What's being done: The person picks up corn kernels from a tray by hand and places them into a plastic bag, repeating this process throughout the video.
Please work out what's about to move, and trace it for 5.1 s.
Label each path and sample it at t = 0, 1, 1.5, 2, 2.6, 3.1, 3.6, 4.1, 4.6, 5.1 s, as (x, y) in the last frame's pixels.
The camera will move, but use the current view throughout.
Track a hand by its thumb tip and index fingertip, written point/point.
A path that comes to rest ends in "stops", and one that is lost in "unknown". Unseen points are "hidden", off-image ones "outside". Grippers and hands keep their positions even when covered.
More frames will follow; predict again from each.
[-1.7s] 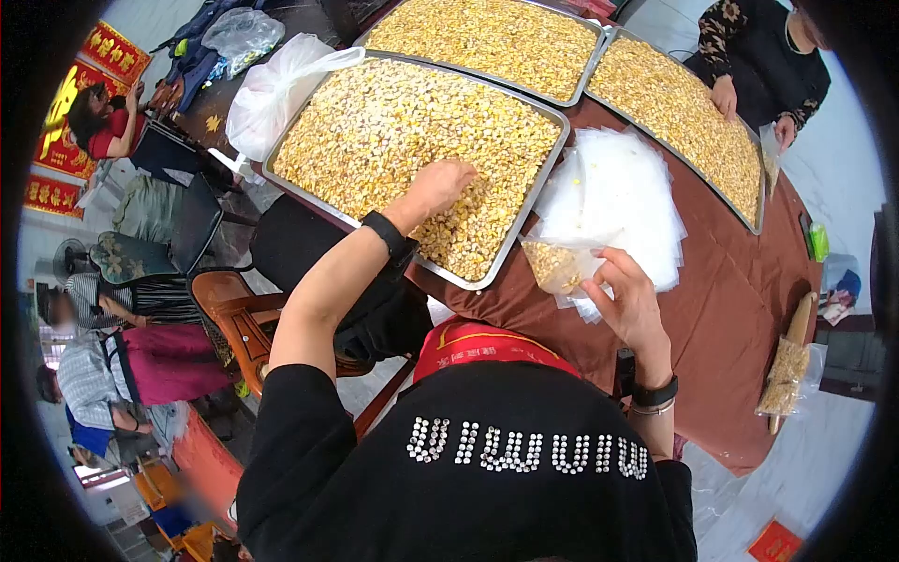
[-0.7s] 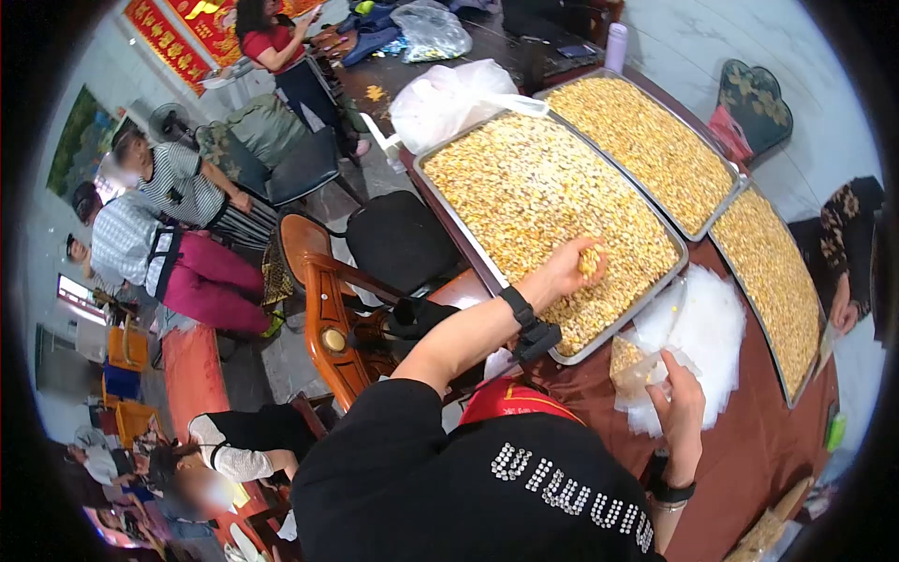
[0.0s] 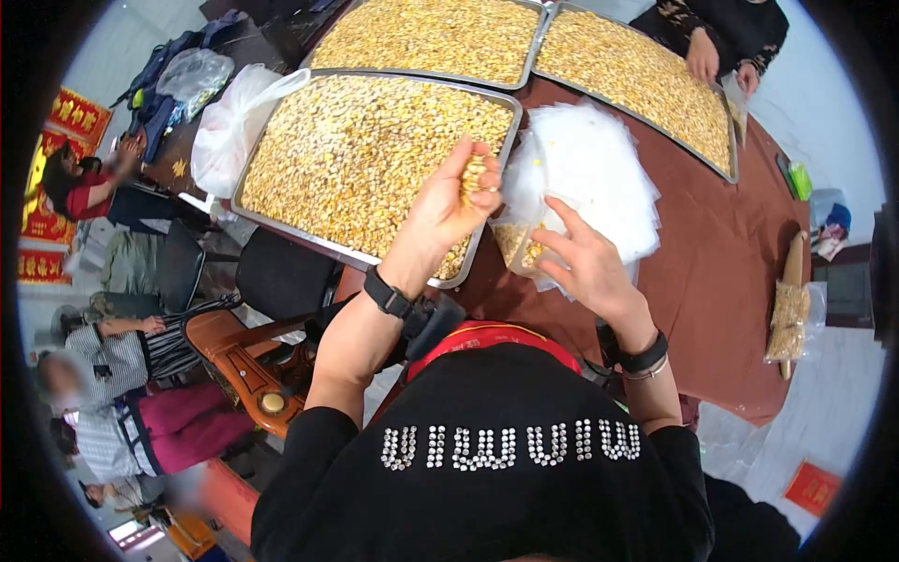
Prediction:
small clear plastic bag of corn: (521, 244) (550, 249) (525, 249) (520, 249) (513, 253) (530, 269) (533, 283) (518, 287) (505, 266) (512, 242)
handful of corn kernels: hidden hidden hidden hidden (421, 173) (553, 192) (552, 197) hidden hidden hidden
left hand: (459, 138)/(480, 148) (553, 168)/(560, 204) (436, 170)/(432, 158) (460, 210)/(459, 196) (417, 155)/(423, 160) (541, 150)/(559, 159) (545, 171)/(553, 187) (548, 168)/(554, 184) (447, 170)/(447, 165) (455, 204)/(453, 184)
right hand: (549, 264)/(540, 237) (554, 272)/(562, 263) (554, 262)/(561, 256) (549, 266)/(556, 258) (552, 263)/(556, 257) (552, 261)/(553, 250) (567, 276)/(571, 270) (553, 268)/(557, 255) (555, 249)/(559, 230) (553, 245)/(568, 241)

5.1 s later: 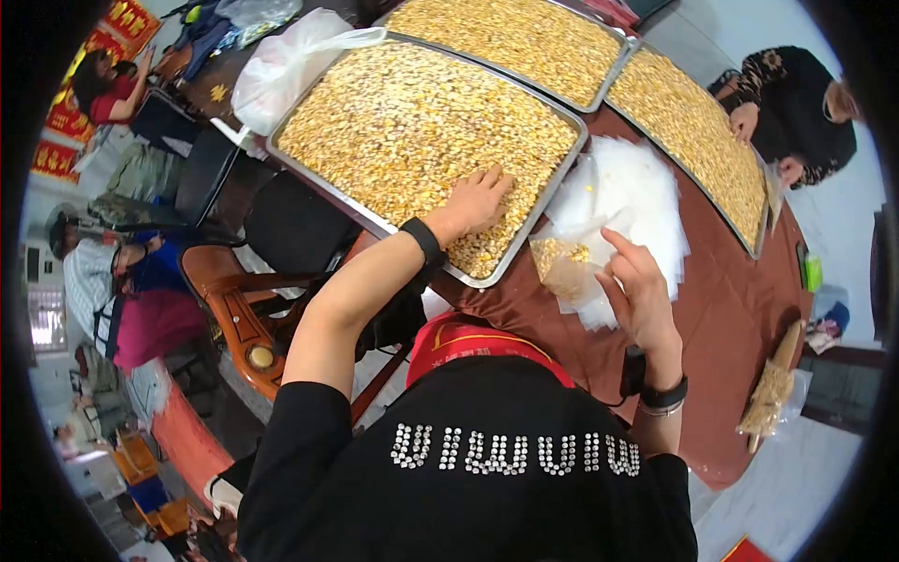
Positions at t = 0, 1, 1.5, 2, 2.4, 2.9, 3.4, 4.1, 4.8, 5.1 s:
small clear plastic bag of corn: (566, 261) (569, 254) (561, 273) (583, 280) (582, 277) (578, 285) (562, 270) (587, 261) (576, 251) (566, 266)
handful of corn kernels: hidden (467, 172) (541, 201) (594, 240) (596, 250) (602, 249) hidden hidden hidden hidden
left hand: (504, 206)/(506, 186) (474, 153)/(482, 158) (546, 169)/(560, 176) (599, 213)/(605, 218) (601, 225)/(608, 223) (611, 224)/(617, 222) (500, 170)/(508, 161) (509, 175)/(508, 180) (474, 144)/(489, 143) (483, 149)/(491, 147)
right hand: (604, 275)/(618, 276) (573, 273)/(579, 266) (567, 295)/(570, 285) (575, 307)/(582, 301) (578, 302)/(586, 298) (578, 296)/(587, 291) (573, 303)/(581, 299) (595, 274)/(599, 265) (600, 261)/(600, 255) (595, 284)/(598, 280)

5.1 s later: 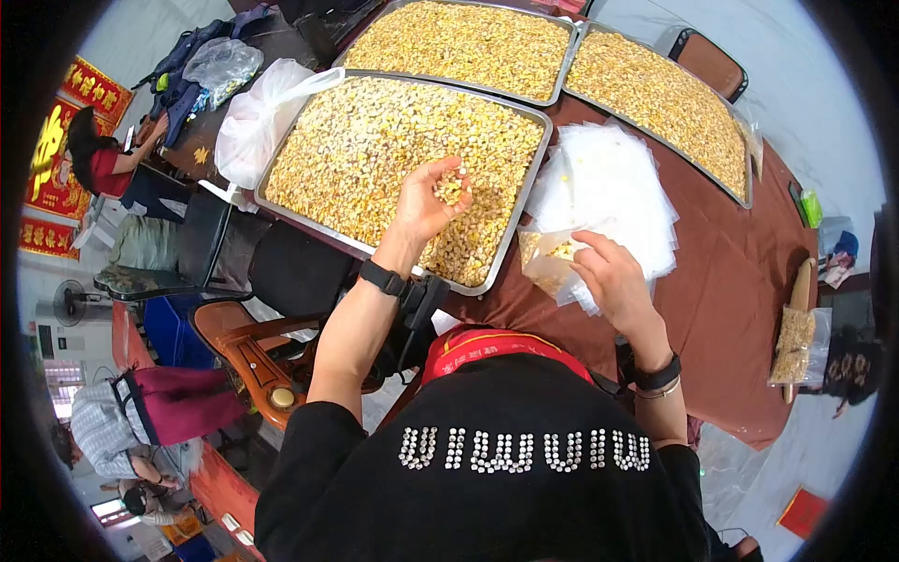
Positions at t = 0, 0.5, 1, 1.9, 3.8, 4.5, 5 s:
small clear plastic bag of corn: (548, 257) (539, 236) (543, 249) (548, 250) (539, 280) (524, 281) (529, 272)
handful of corn kernels: (449, 187) (486, 188) (546, 183) hidden hidden hidden hidden
left hand: (447, 163)/(456, 159) (496, 155)/(506, 157) (538, 140)/(558, 159) (492, 154)/(505, 164) (474, 248)/(430, 223) (481, 235)/(478, 218) (483, 223)/(488, 211)
right hand: (580, 268)/(583, 264) (568, 233)/(566, 226) (569, 241)/(568, 235) (580, 261)/(586, 253) (556, 244)/(554, 220) (543, 249)/(541, 227) (553, 240)/(553, 219)

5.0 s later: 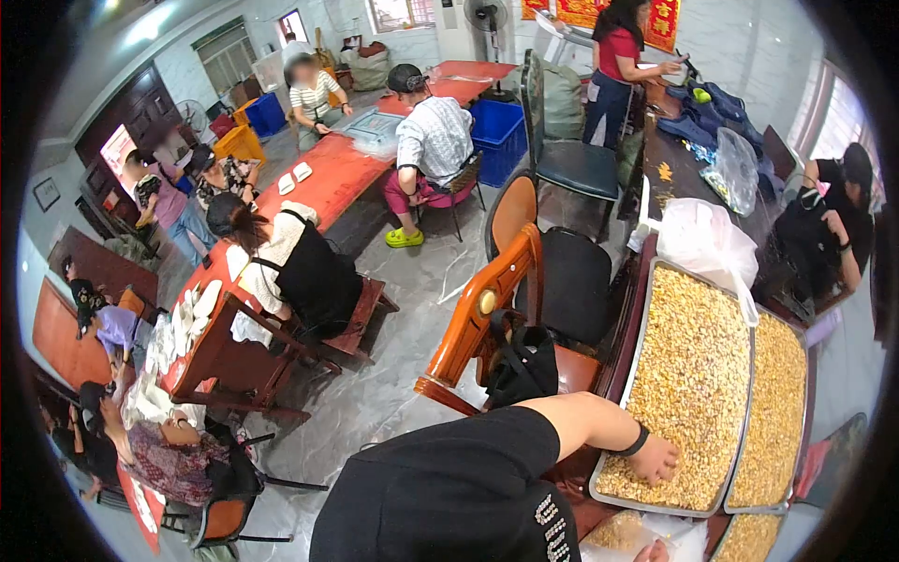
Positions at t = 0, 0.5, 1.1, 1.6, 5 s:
small clear plastic bag of corn: (621, 534) (620, 534) (639, 534) (638, 536) hidden
left hand: (642, 482)/(651, 484) (624, 488)/(627, 486) (626, 468)/(636, 479) (657, 472)/(662, 483) unknown
right hand: (648, 547)/(659, 543) (646, 550)/(656, 546) (636, 558)/outside (635, 556)/outside unknown

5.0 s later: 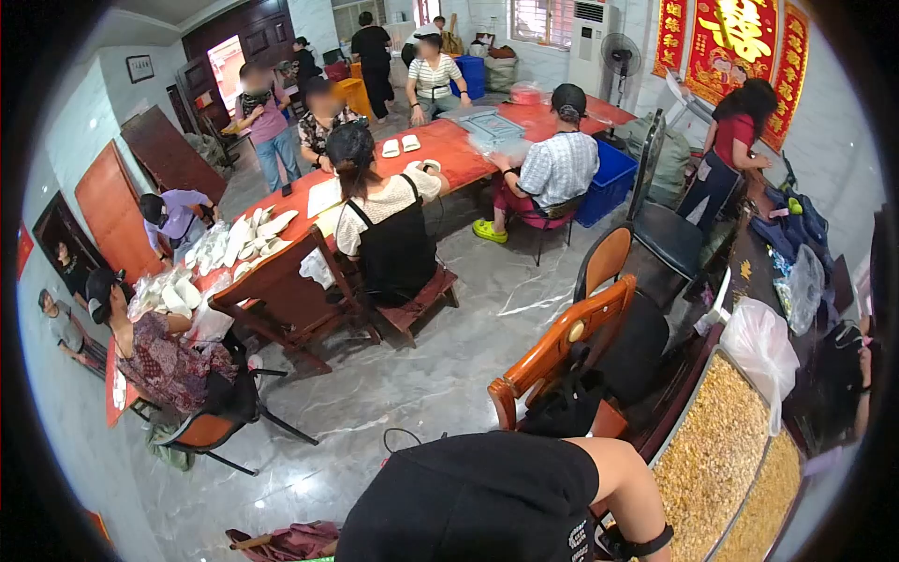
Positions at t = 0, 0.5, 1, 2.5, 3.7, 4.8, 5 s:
handful of corn kernels: hidden hidden hidden hidden (676, 525) outside outside

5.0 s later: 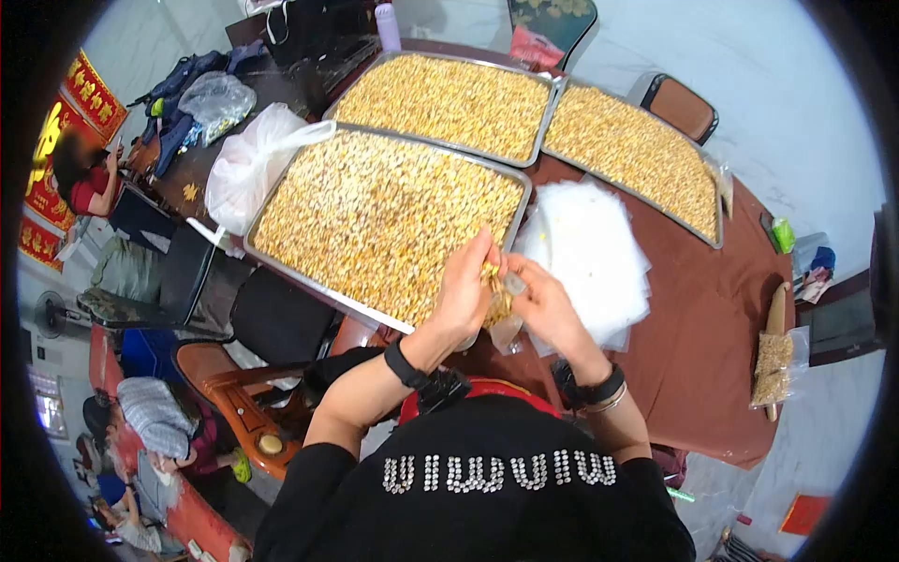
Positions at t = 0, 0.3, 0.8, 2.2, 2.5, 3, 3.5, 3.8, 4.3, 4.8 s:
handful of corn kernels: hidden hidden hidden (430, 256) (455, 228) (497, 268) (508, 268) hidden hidden hidden
left hand: (476, 230)/(488, 260) (464, 219)/(476, 244) (427, 228)/(432, 216) (425, 233)/(434, 238) (450, 202)/(463, 203) (497, 232)/(502, 247) (500, 228)/(512, 245) (488, 207)/(500, 223) (475, 278)/(481, 257) (454, 232)/(462, 234)
right hand: (517, 298)/(507, 264) (524, 300)/(511, 264) (535, 309)/(522, 273) (529, 303)/(510, 283) (526, 297)/(519, 260) (527, 304)/(514, 265) (528, 305)/(518, 266) (531, 306)/(520, 267) (546, 315)/(531, 279) (539, 312)/(522, 276)

